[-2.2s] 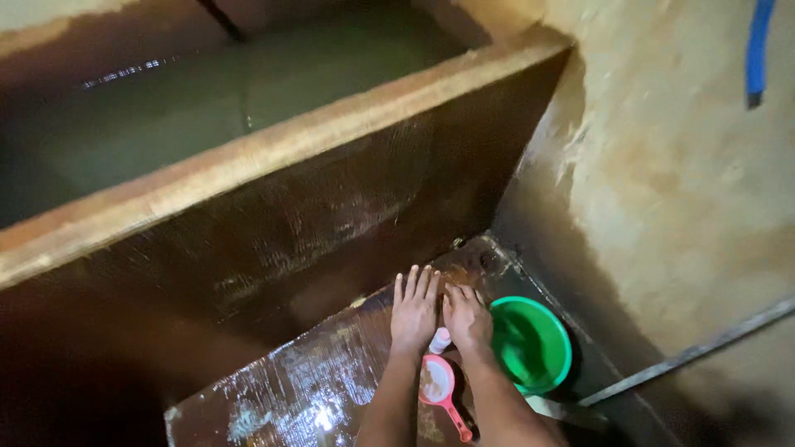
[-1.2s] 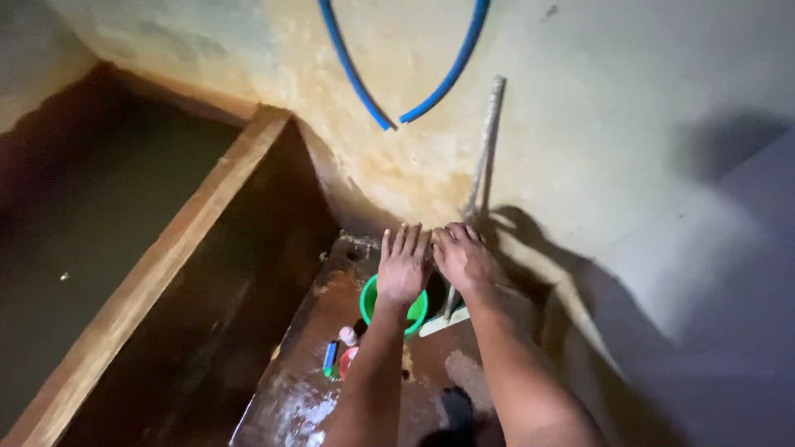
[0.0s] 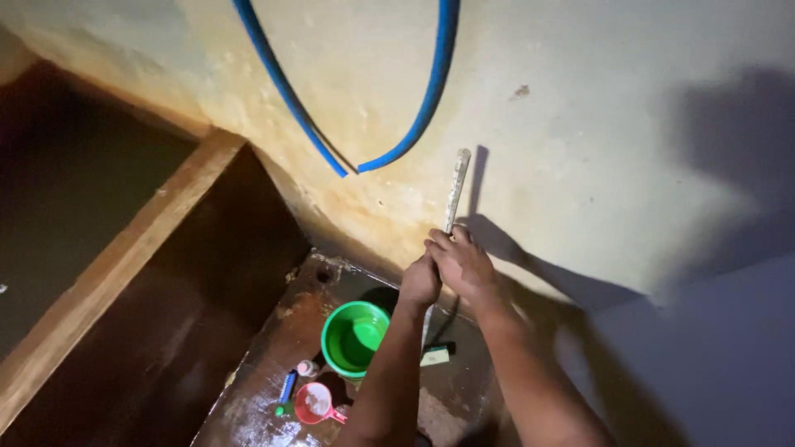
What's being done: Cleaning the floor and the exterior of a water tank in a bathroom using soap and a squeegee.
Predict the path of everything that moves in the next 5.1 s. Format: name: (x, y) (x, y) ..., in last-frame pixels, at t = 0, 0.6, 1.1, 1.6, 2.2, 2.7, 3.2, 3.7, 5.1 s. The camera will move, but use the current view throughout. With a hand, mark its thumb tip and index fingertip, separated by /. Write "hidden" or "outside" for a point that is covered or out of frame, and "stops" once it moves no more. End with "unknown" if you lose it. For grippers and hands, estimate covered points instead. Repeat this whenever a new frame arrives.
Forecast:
long-handled floor squeegee with pale green head: (440, 258) (392, 289) (288, 344) (272, 403) (264, 427) outside outside outside outside
left hand: (438, 260)/(437, 252) (375, 272)/(372, 258) (273, 307)/(276, 303) (248, 389)/(243, 383) (250, 417)/(243, 415) outside outside outside outside
right hand: (438, 258)/(427, 243) (351, 269)/(345, 258) (239, 298)/(250, 289) (245, 373)/(254, 362) (239, 418)/(241, 418) (289, 442)/(284, 442) outside outside outside

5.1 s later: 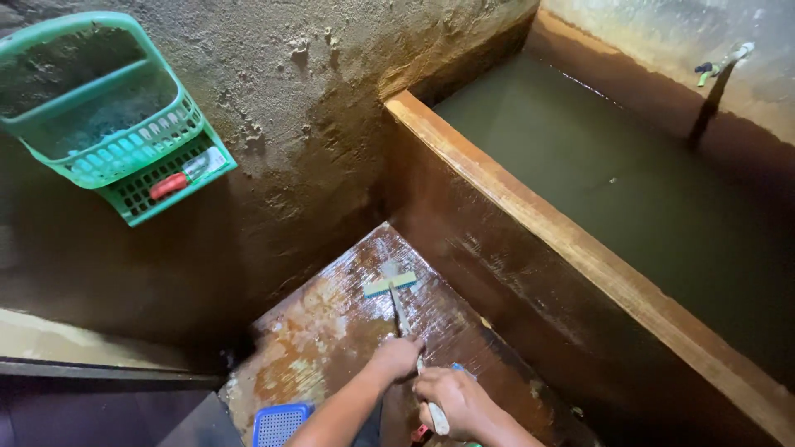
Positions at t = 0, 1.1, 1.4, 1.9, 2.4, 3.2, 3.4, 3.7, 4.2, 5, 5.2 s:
long-handled floor squeegee with pale green head: (405, 332) (387, 278) (393, 326) (389, 317) (384, 271) (395, 351) (391, 334) (374, 271) (374, 292) (371, 317) (362, 279)
left hand: (415, 353)/(414, 349) (399, 303)/(400, 299) (409, 351)/(407, 347) (405, 346)/(405, 342) (397, 288)/(397, 288) (415, 373)/(414, 363) (416, 361)/(412, 356) (392, 293)/(392, 289) (391, 324)/(393, 316) (381, 354)/(379, 346) (370, 310)/(373, 302)
right hand: (423, 410)/(428, 399) (392, 332)/(392, 324) (417, 413)/(421, 403) (415, 400)/(411, 390) (399, 308)/(400, 303) (411, 418)/(424, 412) (410, 404)/(420, 398) (379, 326)/(389, 322) (372, 347)/(386, 347) (350, 385)/(364, 386) (336, 329)/(348, 331)

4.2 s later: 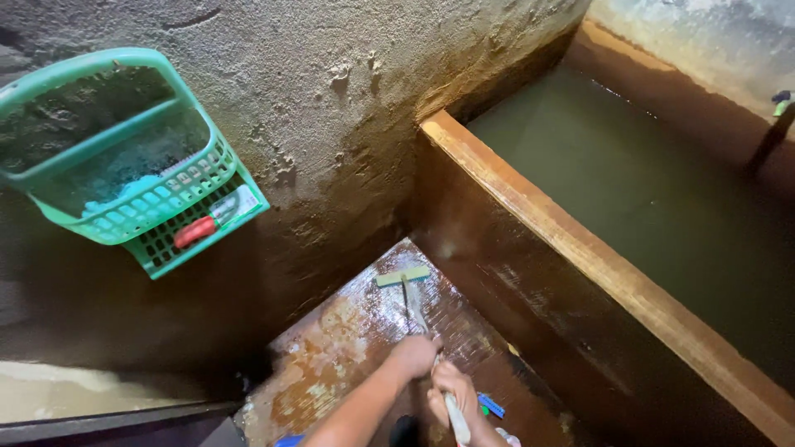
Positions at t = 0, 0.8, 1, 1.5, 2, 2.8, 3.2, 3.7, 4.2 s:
long-handled floor squeegee with pale green head: (422, 327) (418, 352) (409, 311) (395, 337) (399, 387) (388, 297) (381, 363) (380, 314) (367, 273)
left hand: (438, 359)/(438, 348) (427, 390)/(423, 379) (413, 341)/(415, 331) (397, 376)/(399, 363) (406, 445)/(408, 429) (390, 335)/(394, 323) (384, 413)/(386, 400) (379, 350)/(384, 343) (367, 307)/(375, 300)
right hand: (430, 394)/(446, 395) (405, 433)/(420, 435) (389, 372)/(403, 375) (375, 414)/(390, 418) outside (370, 357)/(381, 363) outside (356, 385)/(367, 396) (346, 316)/(352, 326)

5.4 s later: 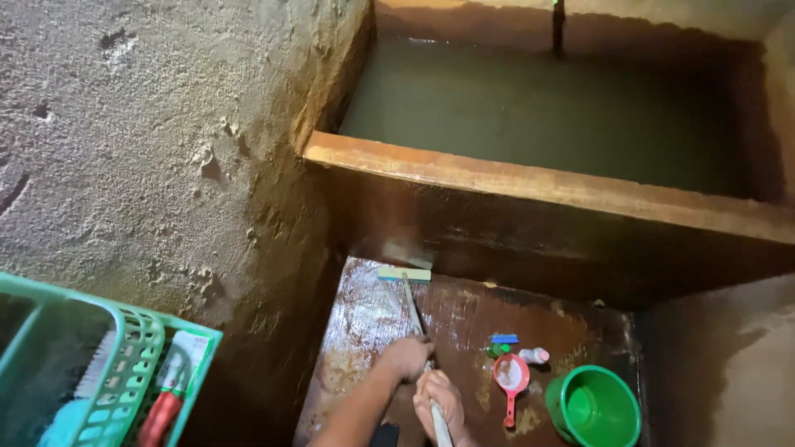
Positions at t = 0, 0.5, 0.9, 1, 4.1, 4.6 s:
long-handled floor squeegee with pale green head: (417, 329) (428, 364) (459, 381) (466, 361) (423, 338) (403, 334)
left hand: (423, 371)/(432, 349) (436, 423)/(439, 405) (468, 439)/(468, 425) (470, 422)/(475, 403) (435, 372)/(436, 364) unknown

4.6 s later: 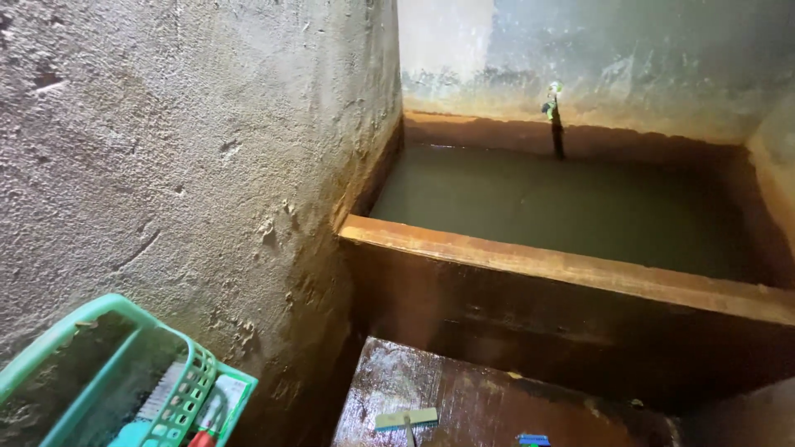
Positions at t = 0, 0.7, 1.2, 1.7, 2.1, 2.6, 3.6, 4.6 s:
long-handled floor squeegee with pale green head: (419, 393) (390, 378) outside (378, 406) (362, 397) (359, 400) (342, 401) (339, 383)

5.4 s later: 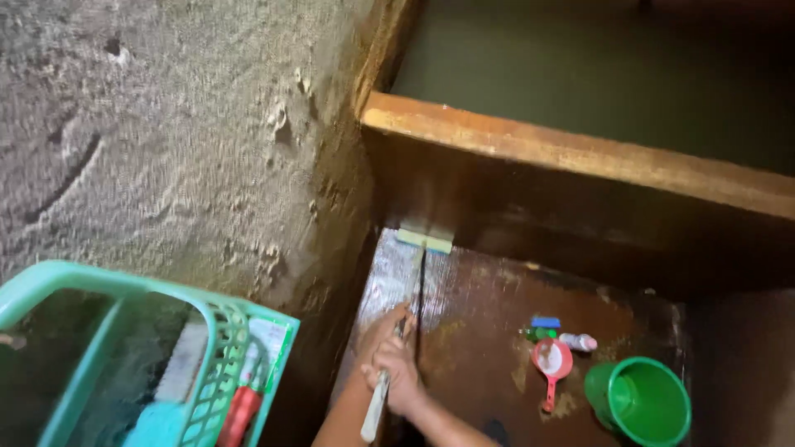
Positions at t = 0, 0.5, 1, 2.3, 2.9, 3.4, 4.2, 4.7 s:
long-handled floor squeegee with pale green head: (407, 304) (422, 346) (455, 333) (497, 367) (522, 328) (531, 348) (504, 304) (472, 267)
left hand: (403, 290)/(409, 295) (415, 384)/(419, 378) (457, 365)/(454, 360) (506, 403)/(507, 394) (517, 359)/(511, 346) (506, 374)/(514, 352) (493, 330)/(494, 322) (434, 256)/(427, 263)
right hand: (365, 373)/(385, 378) (388, 416)/(408, 419) (434, 415)/(454, 423) outside (515, 387)/(526, 392) (527, 384)/(536, 380) (490, 303)/(491, 297) (464, 286)/(461, 256)

